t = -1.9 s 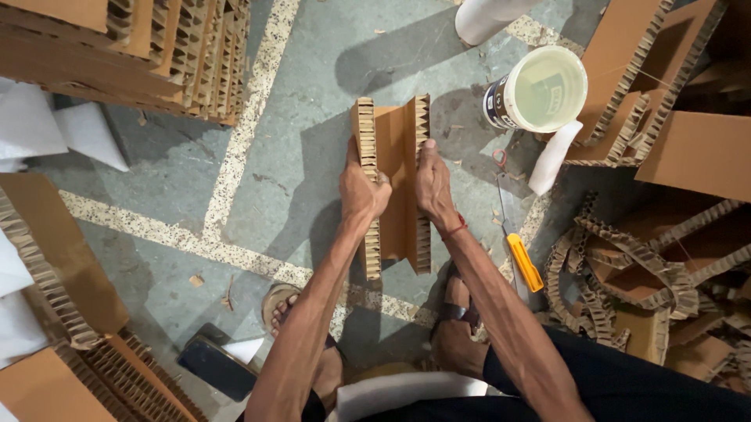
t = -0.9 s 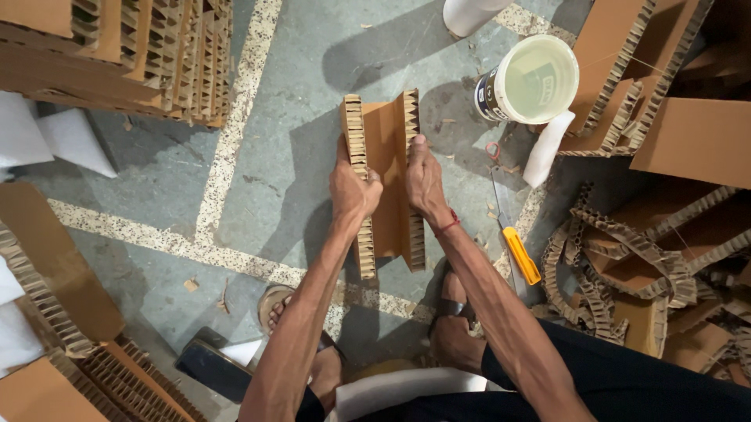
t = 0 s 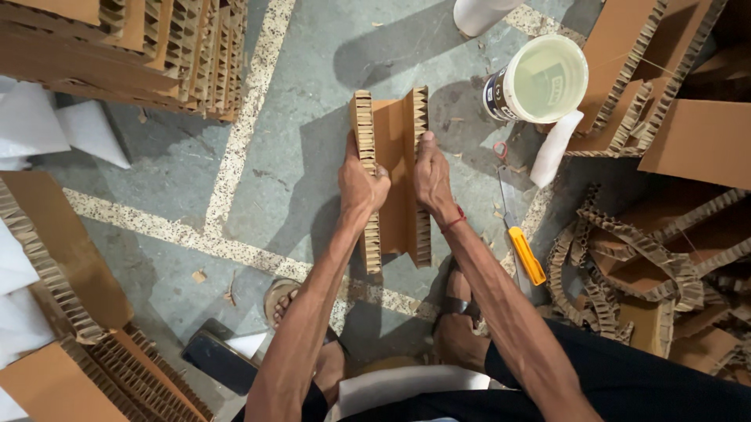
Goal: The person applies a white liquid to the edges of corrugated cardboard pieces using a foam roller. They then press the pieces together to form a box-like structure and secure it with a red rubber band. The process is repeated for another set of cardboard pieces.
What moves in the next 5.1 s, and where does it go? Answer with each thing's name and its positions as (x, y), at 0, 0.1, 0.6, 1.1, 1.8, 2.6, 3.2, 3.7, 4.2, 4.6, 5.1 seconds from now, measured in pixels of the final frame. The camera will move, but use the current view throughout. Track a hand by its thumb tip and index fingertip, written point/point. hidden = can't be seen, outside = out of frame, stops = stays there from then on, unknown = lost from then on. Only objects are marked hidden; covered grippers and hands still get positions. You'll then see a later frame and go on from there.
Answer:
left hand: (377, 165)/(354, 124) (377, 165)/(355, 125) (377, 165)/(354, 125) (374, 164)/(349, 124) (375, 165)/(350, 125) (376, 163)/(354, 124) (372, 159)/(349, 121) (371, 156)/(342, 119) stops
right hand: (430, 134)/(418, 160) (430, 135)/(417, 160) (429, 134)/(415, 158) (428, 134)/(415, 158) (428, 133)/(415, 158) (429, 133)/(411, 155) (423, 129)/(408, 150) (423, 125)/(406, 147) stops

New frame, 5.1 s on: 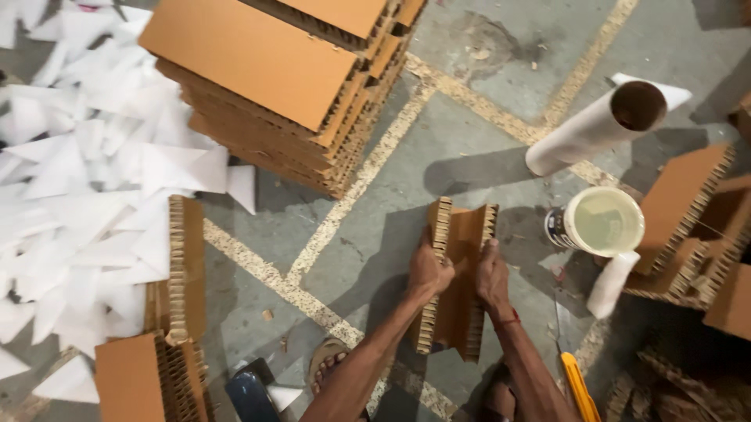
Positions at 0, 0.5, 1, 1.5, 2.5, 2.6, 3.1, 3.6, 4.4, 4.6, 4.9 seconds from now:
U-shaped honeycomb cardboard channel: (459, 279) (459, 278) (457, 278) (456, 277) (457, 276) (460, 278) (461, 273) (462, 273) (465, 273) (490, 233) (496, 246)
left hand: (446, 257)/(430, 224) (444, 258)/(426, 223) (444, 257)/(425, 223) (443, 255)/(425, 223) (445, 256)/(432, 226) (447, 256)/(431, 224) (447, 256)/(433, 221) (447, 258)/(429, 223) (467, 252)/(445, 216) (489, 276)/(456, 227) (448, 286)/(460, 237)
right hand: (492, 241)/(474, 259) (495, 240)/(476, 261) (492, 240)/(476, 260) (492, 239)/(473, 262) (492, 238)/(476, 262) (494, 242)/(478, 264) (496, 241)/(480, 259) (496, 239)/(480, 259) (504, 236)/(487, 241) (507, 268)/(539, 232) (487, 294)/(497, 279)

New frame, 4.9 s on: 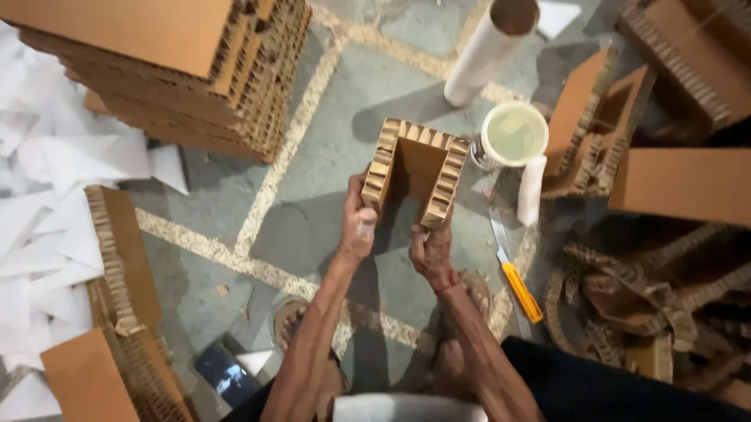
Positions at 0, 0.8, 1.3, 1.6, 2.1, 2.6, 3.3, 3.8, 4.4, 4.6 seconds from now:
U-shaped honeycomb cardboard channel: (413, 176) (411, 198) (428, 192) (439, 183) (448, 179) (448, 174) (427, 165) (426, 161) (429, 166) (434, 167)
red rubber band: (487, 193) (487, 193) (487, 193) (487, 193) (505, 215) (508, 212) (409, 198) (422, 200) (440, 205) (448, 207)
left hand: (368, 217)/(378, 173) (451, 261)/(372, 170) (457, 246)/(373, 181) (464, 247)/(386, 189) (459, 240)/(394, 188) (453, 229)/(396, 196) (449, 227)/(384, 187) (444, 225)/(393, 201) (454, 228)/(417, 196) (451, 230)/(428, 206)
right hand: (416, 225)/(422, 209) (390, 266)/(395, 265) (410, 259)/(427, 241) (433, 250)/(437, 230) (508, 212)/(512, 201) (506, 199)/(507, 200) (393, 189)/(392, 192) (402, 193)/(399, 188) (408, 189)/(398, 177) (424, 210)/(416, 208)

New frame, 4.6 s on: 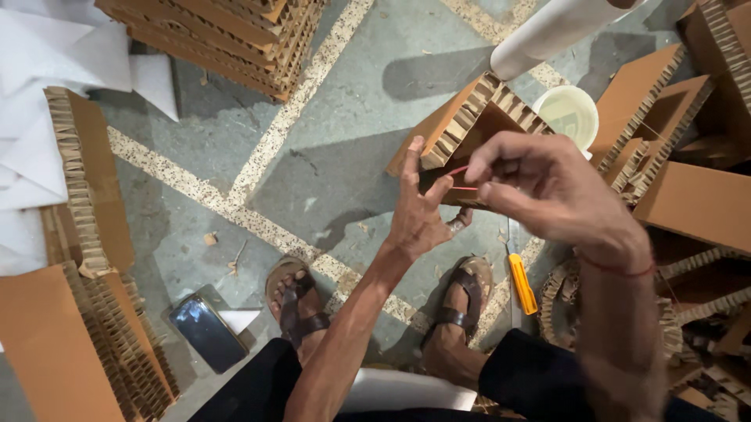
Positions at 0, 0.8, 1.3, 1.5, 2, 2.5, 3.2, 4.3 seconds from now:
U-shaped honeycomb cardboard channel: (469, 135) (471, 131) (472, 130) (472, 130) (470, 144) (476, 143) (486, 147) (489, 146)
red rubber band: (462, 179) (431, 170) (445, 165) (450, 164) (463, 159) (481, 158) (499, 170) (483, 179)
left hand: (470, 208)/(455, 179) (473, 206)/(453, 171) (472, 210)/(458, 162) (472, 208)/(456, 163) (471, 203)/(444, 168) (469, 205)/(442, 172) (470, 206)/(446, 167) (474, 205)/(447, 167)
right hand: (484, 194)/(475, 190) (466, 173)/(422, 142) (445, 154)/(413, 120) (444, 155)/(415, 116) (502, 143)/(472, 62) (514, 150)/(511, 63) (555, 154)/(551, 119) (496, 221)/(535, 204)

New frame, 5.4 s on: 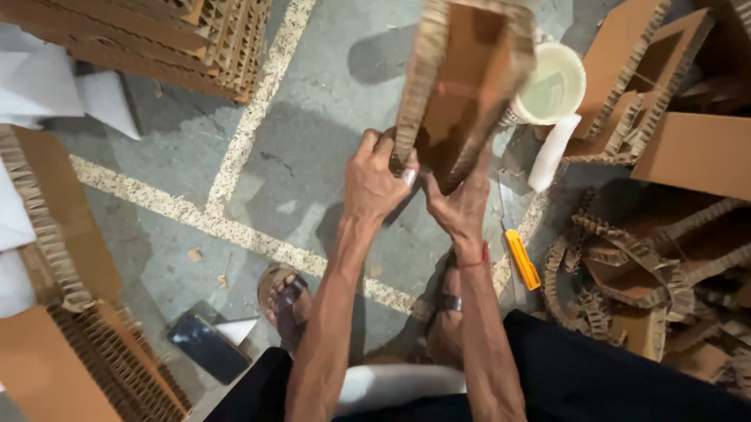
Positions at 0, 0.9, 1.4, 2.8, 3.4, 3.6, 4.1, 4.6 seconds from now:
U-shaped honeycomb cardboard channel: (458, 96) (398, 169) (396, 172) (398, 181) (396, 185) (397, 184) (395, 181) (424, 126)
red rubber band: (460, 91) (404, 103) (404, 112) (404, 122) (383, 137) (391, 145) (402, 144) (404, 170)
left hand: (410, 153)/(396, 134) (384, 136)/(362, 99) (383, 135)/(362, 107) (384, 144)/(368, 125) (396, 147)/(350, 113) (394, 145)/(354, 111) (395, 152)/(353, 122) (378, 172)/(368, 104)
right hand: (432, 176)/(459, 142) (415, 144)/(439, 101) (417, 146)/(443, 103) (415, 153)/(446, 106) (389, 151)/(379, 144) (400, 162)/(381, 153) (416, 171)/(455, 130) (484, 163)/(493, 111)

